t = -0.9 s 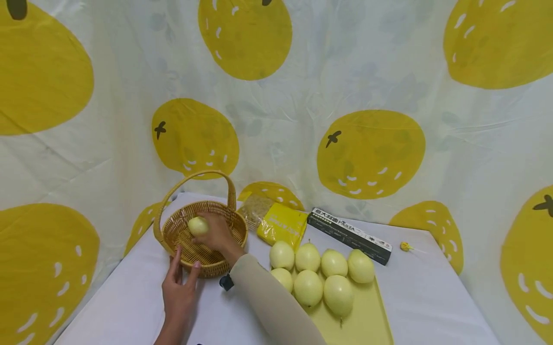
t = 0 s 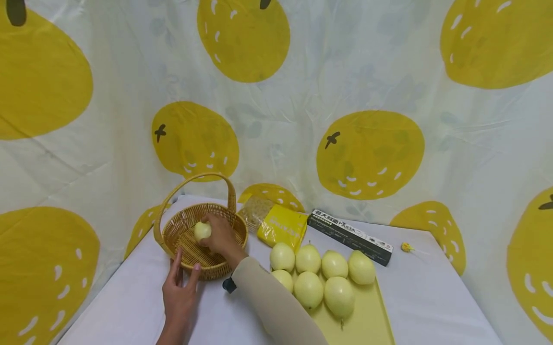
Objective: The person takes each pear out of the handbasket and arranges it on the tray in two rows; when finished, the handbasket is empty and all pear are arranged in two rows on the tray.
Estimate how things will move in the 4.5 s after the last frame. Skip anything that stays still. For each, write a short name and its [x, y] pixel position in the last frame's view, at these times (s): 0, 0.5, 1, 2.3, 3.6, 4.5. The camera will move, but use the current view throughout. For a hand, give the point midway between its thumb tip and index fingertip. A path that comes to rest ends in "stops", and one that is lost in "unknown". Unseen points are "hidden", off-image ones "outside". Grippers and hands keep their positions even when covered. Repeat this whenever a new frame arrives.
pale yellow pear: [203, 231] [200, 223] [206, 224] [222, 251] [300, 274] [348, 274]
right hand: [204, 233] [201, 223] [208, 222] [225, 249] [306, 274] [357, 272]

